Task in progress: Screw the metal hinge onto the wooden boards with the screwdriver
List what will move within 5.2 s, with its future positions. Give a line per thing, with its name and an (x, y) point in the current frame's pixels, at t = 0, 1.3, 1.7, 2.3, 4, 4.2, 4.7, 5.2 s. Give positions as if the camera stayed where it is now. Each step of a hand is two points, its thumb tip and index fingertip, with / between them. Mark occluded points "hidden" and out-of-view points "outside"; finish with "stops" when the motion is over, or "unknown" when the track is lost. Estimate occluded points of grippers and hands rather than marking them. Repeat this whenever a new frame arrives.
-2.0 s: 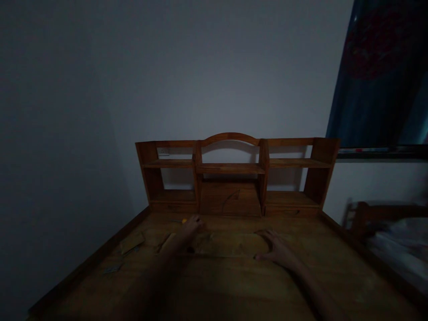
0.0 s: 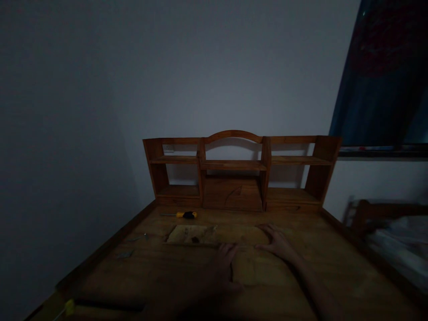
metal hinge: (124, 255) hidden (162, 227) (239, 225) (240, 220) (240, 220) (239, 218) (236, 218)
right hand: (259, 246)/(258, 227) (259, 246)/(258, 227) (260, 241)/(257, 226) (243, 218)/(237, 221) (244, 219)/(243, 220) (245, 219)/(243, 219) (243, 219)/(242, 218) (242, 222)/(240, 219)

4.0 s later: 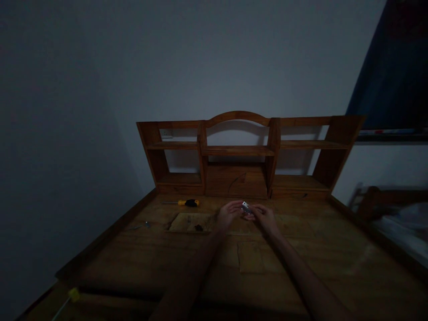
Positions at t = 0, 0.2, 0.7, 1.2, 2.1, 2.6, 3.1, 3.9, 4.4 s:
metal hinge: (245, 208) (246, 208) (245, 206) (241, 206) (248, 214) (245, 209) (246, 210) (247, 209) (246, 236)
left hand: (244, 211)/(242, 203) (245, 212)/(243, 204) (243, 208)/(243, 203) (243, 209)/(241, 202) (244, 210)/(242, 205) (243, 209)/(243, 206) (244, 209)/(244, 205) (241, 203)/(244, 206) (229, 199)/(233, 202)

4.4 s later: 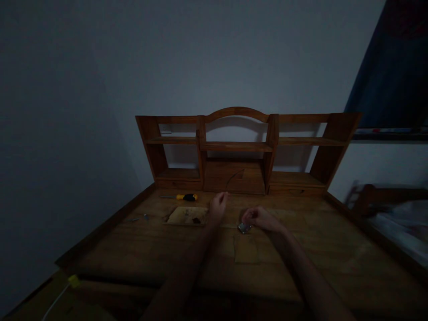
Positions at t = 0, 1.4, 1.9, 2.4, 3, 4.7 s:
left hand: (227, 194)/(230, 197) (241, 225)/(245, 212) (231, 205)/(235, 201) (231, 206)/(236, 203) (231, 206)/(237, 203) (162, 201)/(159, 204)

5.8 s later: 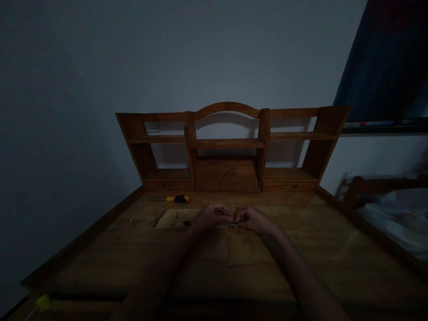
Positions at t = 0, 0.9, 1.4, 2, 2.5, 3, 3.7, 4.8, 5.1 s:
yellow and black screwdriver: (177, 199) (177, 199) (173, 198) (195, 159) (232, 183) (232, 180) (231, 183) (232, 185) (226, 187)
right hand: (236, 227)/(236, 225) (237, 194)/(234, 195) (179, 201)/(181, 193) (196, 159)/(202, 160) (225, 173)/(233, 170) (227, 176)/(234, 171) (226, 178)/(232, 174) (231, 180)/(227, 173) (225, 181)/(217, 170)

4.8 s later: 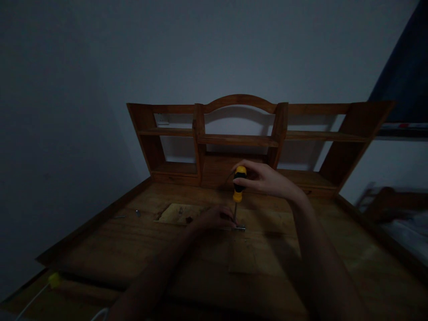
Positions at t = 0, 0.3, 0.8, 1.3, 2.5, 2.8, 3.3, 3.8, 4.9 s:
yellow and black screwdriver: (239, 187) (232, 189) (234, 189) (237, 189) (236, 182) (235, 181) (236, 178) (239, 180) (238, 182)
right hand: (238, 182)/(234, 174) (231, 183)/(224, 169) (231, 182)/(227, 168) (235, 181)/(230, 167) (237, 180)/(230, 173) (241, 183)/(230, 170) (239, 178)/(228, 163) (238, 179)/(232, 173) (235, 183)/(229, 171)

